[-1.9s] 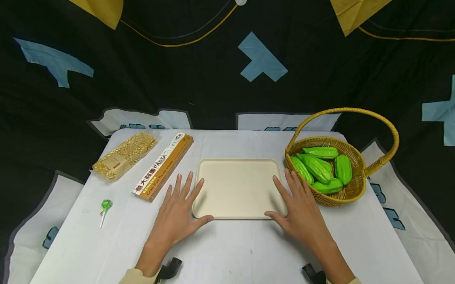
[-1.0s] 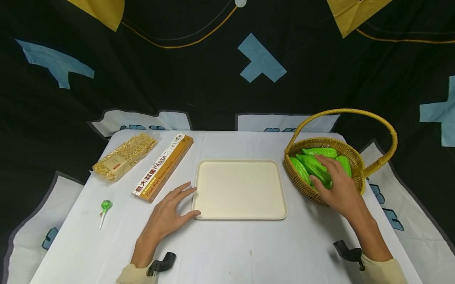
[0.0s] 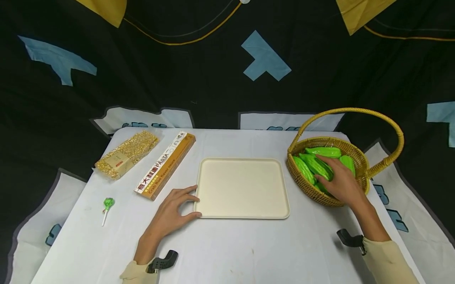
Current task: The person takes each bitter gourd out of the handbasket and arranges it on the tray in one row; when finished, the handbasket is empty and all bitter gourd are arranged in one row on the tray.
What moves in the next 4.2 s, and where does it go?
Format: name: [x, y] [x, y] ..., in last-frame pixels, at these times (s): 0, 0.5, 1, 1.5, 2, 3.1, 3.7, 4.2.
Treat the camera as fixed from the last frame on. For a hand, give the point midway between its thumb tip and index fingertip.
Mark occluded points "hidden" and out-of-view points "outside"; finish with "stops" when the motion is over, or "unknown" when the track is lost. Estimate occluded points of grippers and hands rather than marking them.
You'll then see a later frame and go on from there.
green bitter gourd: [317, 166] [317, 166] [323, 165] [321, 161] [313, 164] [278, 176] [258, 174] [244, 174]
right hand: [310, 166] [312, 168] [316, 165] [316, 162] [307, 165] [271, 176] [252, 175] [237, 175]

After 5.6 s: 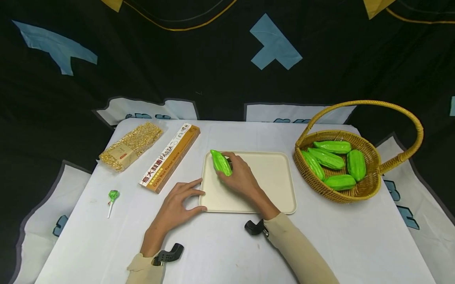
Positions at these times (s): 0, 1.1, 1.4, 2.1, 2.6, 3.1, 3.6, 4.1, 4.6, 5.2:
right hand: [214, 163] [208, 164] [208, 164] [217, 164] [231, 159] [255, 159] [281, 158] [296, 158] [304, 158] [305, 159]

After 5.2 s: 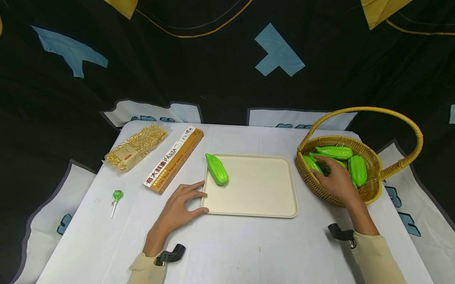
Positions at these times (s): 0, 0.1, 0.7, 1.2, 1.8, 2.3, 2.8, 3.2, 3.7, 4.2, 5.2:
green bitter gourd: [314, 166] [314, 166] [314, 166] [315, 166] [320, 166] [321, 164] [312, 167] [302, 168] [287, 168] [271, 169] [246, 171]
right hand: [306, 163] [306, 163] [307, 165] [307, 165] [313, 164] [314, 162] [305, 164] [296, 164] [282, 165] [265, 166] [240, 166]

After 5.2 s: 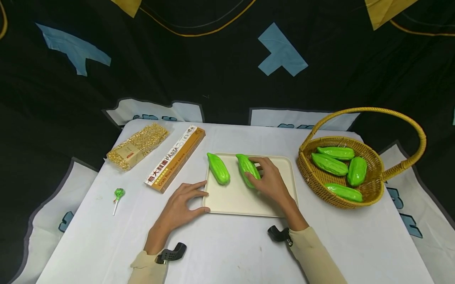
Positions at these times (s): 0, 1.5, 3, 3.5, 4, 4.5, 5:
green bitter gourd: [248, 170] [231, 170] stops
right hand: [242, 166] [226, 164] [241, 159] [256, 161] [273, 163] [291, 163] [303, 163]

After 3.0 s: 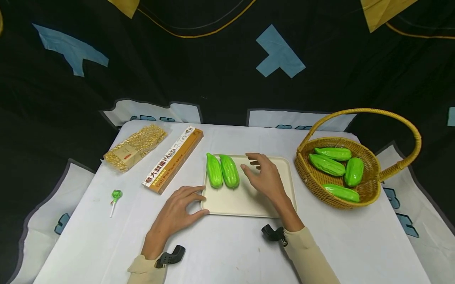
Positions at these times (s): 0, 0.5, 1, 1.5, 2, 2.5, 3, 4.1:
right hand: [239, 160] [254, 161] [271, 163] [289, 164] [301, 163] [310, 160] [316, 159] [316, 163]

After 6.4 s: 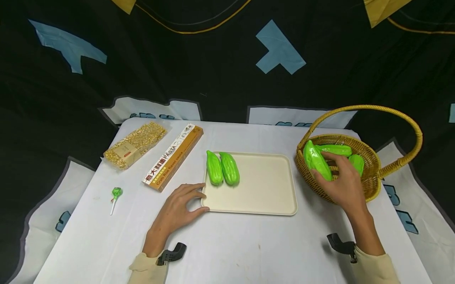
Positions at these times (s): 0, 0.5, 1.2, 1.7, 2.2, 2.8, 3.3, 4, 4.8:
green bitter gourd: [317, 161] [303, 167] [287, 171] [274, 171] [261, 169] [252, 169] [246, 168] [242, 169] [242, 169]
right hand: [311, 163] [298, 168] [282, 171] [268, 170] [254, 168] [246, 167] [240, 165] [236, 163] [247, 162]

